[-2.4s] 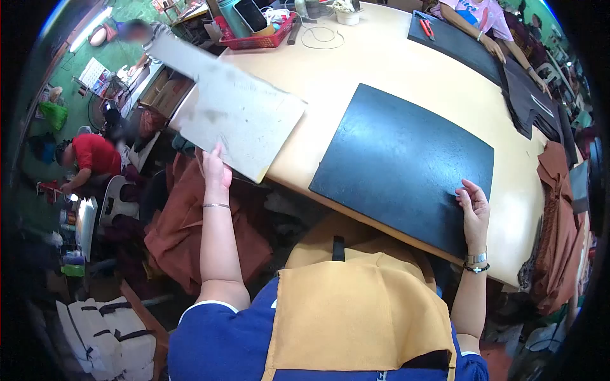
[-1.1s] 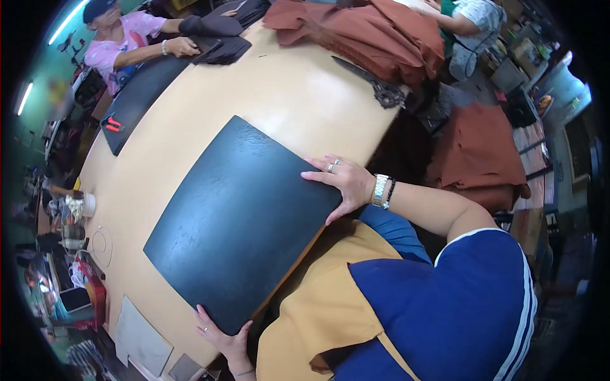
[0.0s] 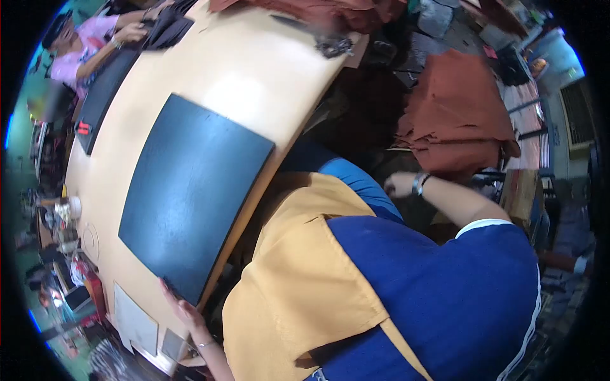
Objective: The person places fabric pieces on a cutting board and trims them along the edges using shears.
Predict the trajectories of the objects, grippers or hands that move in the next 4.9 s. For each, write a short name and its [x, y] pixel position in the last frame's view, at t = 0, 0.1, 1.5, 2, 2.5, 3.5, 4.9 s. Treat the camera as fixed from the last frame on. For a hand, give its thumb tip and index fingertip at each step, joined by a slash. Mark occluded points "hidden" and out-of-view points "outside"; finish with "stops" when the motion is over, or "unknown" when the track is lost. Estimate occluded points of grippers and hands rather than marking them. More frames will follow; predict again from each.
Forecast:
rust-brown fabric piece: hidden hidden [462, 117] [424, 47] [152, 208] [142, 223] [144, 220]
large shears with wrapped handles: [319, 36] [319, 36] [319, 36] [319, 36] [319, 36] [319, 36] [305, 31]
left hand: [179, 303]/[158, 280] [175, 300]/[153, 277] [171, 256]/[152, 253] [166, 259]/[151, 253] [149, 258]/[133, 249] [157, 275]/[130, 278] [189, 260]/[157, 227]
right hand: [390, 196]/[386, 192] [388, 224]/[385, 220] [414, 125]/[417, 121] outside [212, 246]/[216, 250] [304, 51]/[311, 37] [321, 49]/[318, 37]

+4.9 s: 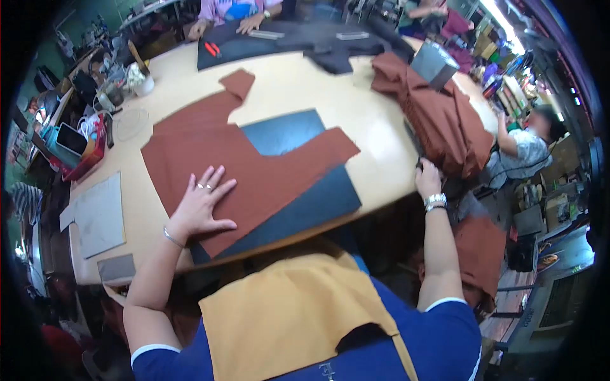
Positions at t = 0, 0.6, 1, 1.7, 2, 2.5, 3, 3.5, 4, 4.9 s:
rust-brown fabric piece: [224, 167] [241, 156] [209, 183] [198, 184] [197, 182] [184, 176] [270, 144] [227, 164] [238, 176] hidden
large shears with wrapped handles: [418, 150] [422, 168] [362, 213] [359, 233] [358, 234] [364, 219] [379, 210] [334, 220] [322, 226] [318, 224]
left hand: [235, 229]/[231, 182] [264, 213]/[255, 169] [222, 194]/[207, 170] [302, 199]/[301, 185] [300, 192]/[297, 186] [228, 188]/[200, 166] [292, 189]/[286, 150] [255, 235]/[257, 198] [283, 219]/[285, 200] unknown
right hand: [418, 169]/[421, 160] [417, 174]/[418, 179] [375, 228]/[367, 237] [377, 253]/[367, 260] [379, 252]/[364, 263] [380, 234]/[364, 245] [387, 233]/[374, 237] [353, 240]/[345, 249] [348, 238]/[340, 253] [336, 240]/[334, 251]

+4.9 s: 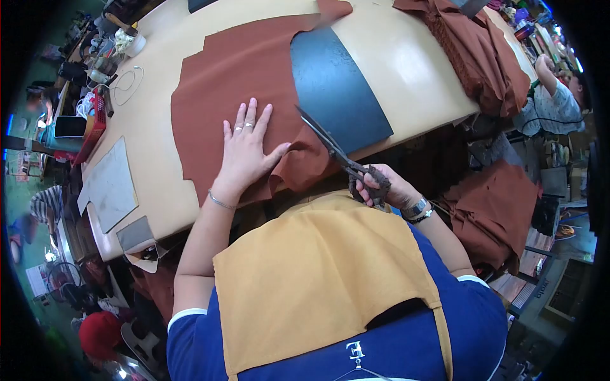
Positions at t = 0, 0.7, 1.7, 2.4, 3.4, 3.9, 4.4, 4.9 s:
rust-brown fabric piece: hidden [226, 97] [225, 112] [227, 112] [220, 99] [223, 101] [227, 104] [230, 100]
right hand: [363, 175]/[361, 188] [374, 172]/[375, 184] [376, 180]/[382, 179] [373, 183]/[379, 182] [362, 181]/[369, 185] [359, 180]/[363, 184] [356, 184]/[360, 185] [350, 184]/[355, 187]

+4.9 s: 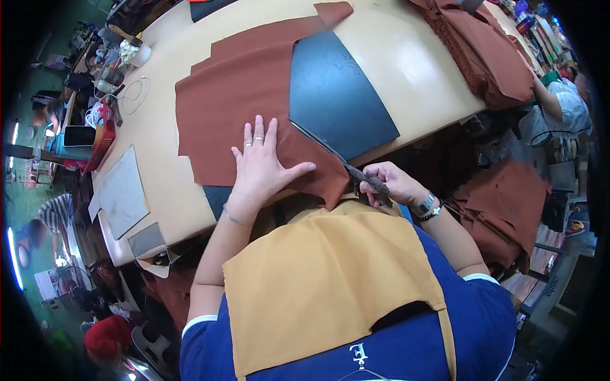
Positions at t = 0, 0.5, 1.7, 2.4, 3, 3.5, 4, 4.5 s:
rust-brown fabric piece: [238, 107] [240, 100] [239, 121] hidden hidden hidden hidden [256, 121]
large shears with wrapped handles: [347, 167] [344, 164] [337, 156] [338, 151] [341, 149] [340, 149] [335, 145] [341, 154]
left hand: [307, 164]/[270, 122] [282, 147]/[267, 100] [306, 148]/[270, 112] unknown
right hand: [359, 186]/[365, 189] [355, 181]/[361, 188] [353, 180]/[357, 185] [351, 174]/[354, 181] [351, 174]/[354, 180] [352, 170]/[354, 177] [347, 164]/[352, 174] [349, 175]/[353, 183]

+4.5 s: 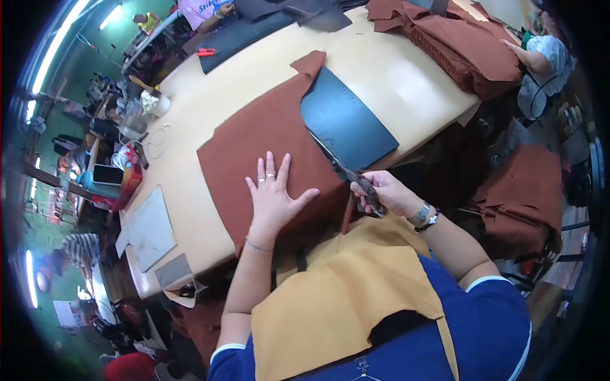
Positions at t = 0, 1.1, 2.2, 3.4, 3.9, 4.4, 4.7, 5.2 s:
rust-brown fabric piece: [267, 152] [271, 149] [276, 131] hidden [282, 168] [288, 172] [293, 175] [302, 179]
left hand: [315, 193]/[286, 156] [313, 197]/[286, 159] [359, 104]/[344, 84] unknown

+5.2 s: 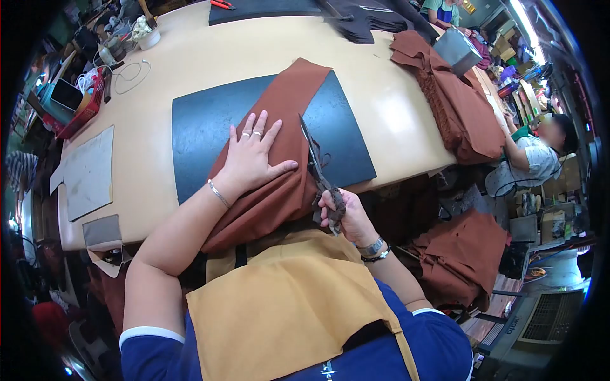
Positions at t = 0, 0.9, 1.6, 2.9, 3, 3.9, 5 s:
rust-brown fabric piece: [272, 176] hidden [282, 186] [289, 184] [289, 183] [291, 181] [294, 176]
right hand: [326, 191]/[323, 202] [324, 197]/[322, 204] [322, 197]/[320, 204] [327, 205]/[326, 211] [326, 205]/[324, 212] [331, 201]/[327, 213] [327, 189]/[322, 201]

